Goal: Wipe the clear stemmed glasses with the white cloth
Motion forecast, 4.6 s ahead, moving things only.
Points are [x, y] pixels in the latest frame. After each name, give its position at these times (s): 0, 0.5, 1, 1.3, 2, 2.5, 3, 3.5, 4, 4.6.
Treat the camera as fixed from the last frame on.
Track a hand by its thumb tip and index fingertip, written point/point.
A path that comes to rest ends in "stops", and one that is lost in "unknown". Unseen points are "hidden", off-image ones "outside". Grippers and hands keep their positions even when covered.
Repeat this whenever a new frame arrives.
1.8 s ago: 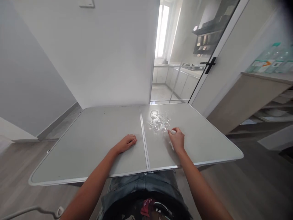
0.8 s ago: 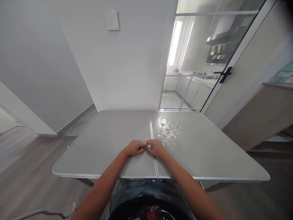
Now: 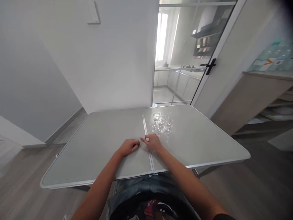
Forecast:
white cloth: [147, 140] [174, 138] [171, 136] [150, 129] [123, 134] [146, 141] [175, 132] [177, 125] [124, 144] [131, 141]
clear stemmed glass: [156, 126] [156, 126] [157, 126] [130, 129] [108, 127] [108, 130] stops
clear stemmed glass: [165, 127] [165, 127] [168, 126] [148, 123] [117, 125] [119, 127] stops
clear stemmed glass: [157, 119] [157, 119] [157, 119] [157, 119] [157, 119] [157, 119] [155, 119] [134, 128] [94, 136] [97, 134]
clear stemmed glass: [170, 123] [170, 123] [170, 123] [170, 123] [170, 123] [170, 123] [170, 121] [176, 119] [120, 132] [116, 133]
left hand: [136, 145]/[139, 147] [160, 131]/[156, 128] [160, 127]/[160, 129] [131, 129]/[131, 130] [111, 131]/[110, 132] [111, 134]/[109, 135] [157, 125]/[152, 120] [136, 130]/[135, 130] [99, 138]/[98, 137] [101, 137]/[100, 137]
right hand: [143, 138]/[147, 143] [169, 129]/[173, 128] [168, 127]/[168, 128] [145, 128]/[145, 128] [118, 130]/[119, 130] [139, 134]/[141, 135] [171, 125]/[175, 122] [170, 123]/[172, 123] [119, 136]/[119, 136] [116, 139]/[118, 137]

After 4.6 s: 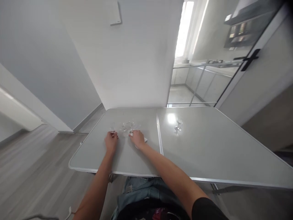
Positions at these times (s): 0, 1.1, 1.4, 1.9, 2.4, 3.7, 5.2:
white cloth: [144, 139] [162, 134] [146, 138] [160, 134] [161, 140] [164, 138] [166, 137]
clear stemmed glass: [178, 126] [160, 124] [140, 129] stops
left hand: [116, 133]/[115, 132] [156, 154]/[153, 158] [155, 154]/[152, 158] [162, 139]/[157, 130] [156, 132]/[158, 134] [159, 135]/[155, 127] unknown
right hand: [130, 136]/[131, 134] [159, 124]/[159, 125] [139, 131]/[140, 131] [159, 125]/[156, 124] [164, 134]/[167, 135] [164, 133]/[164, 126] [175, 136]/[168, 127]

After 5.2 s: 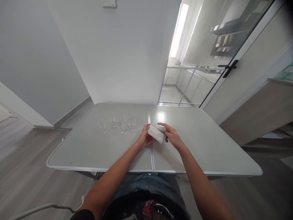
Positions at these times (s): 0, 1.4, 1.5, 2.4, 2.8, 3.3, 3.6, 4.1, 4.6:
clear stemmed glass: [132, 125] [132, 125] [132, 125] [144, 130] [148, 131] [149, 134] [149, 132] [150, 130] [148, 129]
right hand: [165, 132]/[159, 124] [166, 128]/[167, 127] [165, 128]/[166, 128] [151, 131]/[152, 130] [154, 128]/[157, 129] [157, 142]/[158, 140] [156, 133]/[158, 132] [157, 130]/[159, 131] [156, 135]/[159, 135]

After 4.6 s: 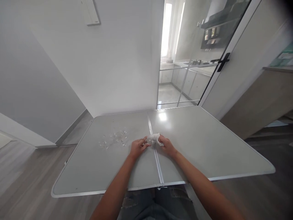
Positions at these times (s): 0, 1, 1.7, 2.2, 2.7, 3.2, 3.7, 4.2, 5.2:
white cloth: [156, 139] [153, 134] [153, 135] [154, 135] [155, 134] [154, 133] [154, 133] [153, 130] [152, 130]
clear stemmed glass: [151, 141] [148, 135] [149, 136] [149, 136] [150, 135] [150, 135] [149, 135] stops
left hand: [150, 145]/[148, 137] [148, 139]/[147, 132] [148, 139]/[147, 133] [149, 139]/[147, 133] [149, 139]/[148, 133] [148, 138]/[147, 132] [148, 137]/[147, 132] stops
right hand: [160, 145]/[163, 144] [157, 137]/[159, 135] stops

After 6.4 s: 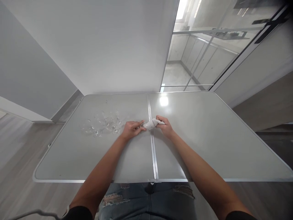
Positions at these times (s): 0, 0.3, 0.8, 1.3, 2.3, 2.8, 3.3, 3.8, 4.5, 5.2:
white cloth: [153, 123] [151, 121] [152, 119] [158, 113] [148, 125] [151, 119] [147, 118] [155, 122] [150, 121] [150, 117]
clear stemmed glass: [146, 125] [145, 122] [146, 121] [145, 119] [144, 123] [144, 117] [143, 122] [150, 125] [147, 125] [145, 116]
left hand: [145, 129]/[144, 121] [144, 127]/[143, 120] [144, 125]/[143, 118] [143, 123]/[141, 117] [145, 127]/[144, 129] [141, 120]/[141, 119] [143, 121]/[142, 126] [147, 128]/[147, 127] [147, 127]/[146, 128] [143, 120]/[143, 125]
right hand: [156, 125]/[161, 124] [156, 128]/[156, 127] [155, 125]/[158, 125] [160, 118]/[165, 119] [149, 130]/[144, 126] [155, 118]/[150, 116] [147, 127]/[142, 118] [159, 113]/[154, 117] [150, 125]/[145, 119] [154, 121]/[150, 111]

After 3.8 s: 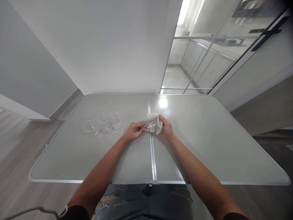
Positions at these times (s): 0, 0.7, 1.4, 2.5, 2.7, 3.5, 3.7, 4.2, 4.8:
white cloth: [155, 123] [150, 122] [150, 119] [151, 118] [149, 120] [150, 121] [151, 119] [154, 127] [153, 121]
clear stemmed glass: [150, 126] [147, 126] [145, 117] [146, 117] [146, 124] [145, 118] [147, 123] [151, 125] [148, 122]
left hand: [147, 129]/[147, 128] [147, 128]/[146, 129] [143, 121]/[143, 126] [142, 120]/[143, 123] [145, 125]/[144, 129] [142, 121]/[143, 122] [145, 124]/[144, 125] [147, 127]/[146, 127] [145, 122]/[144, 126]
right hand: [159, 115]/[154, 119] [150, 126]/[145, 120] [154, 122]/[151, 112] [153, 123]/[151, 113] [149, 127]/[144, 121] [154, 121]/[151, 112] [150, 126]/[146, 117] [159, 116]/[149, 117] [153, 124]/[153, 112]

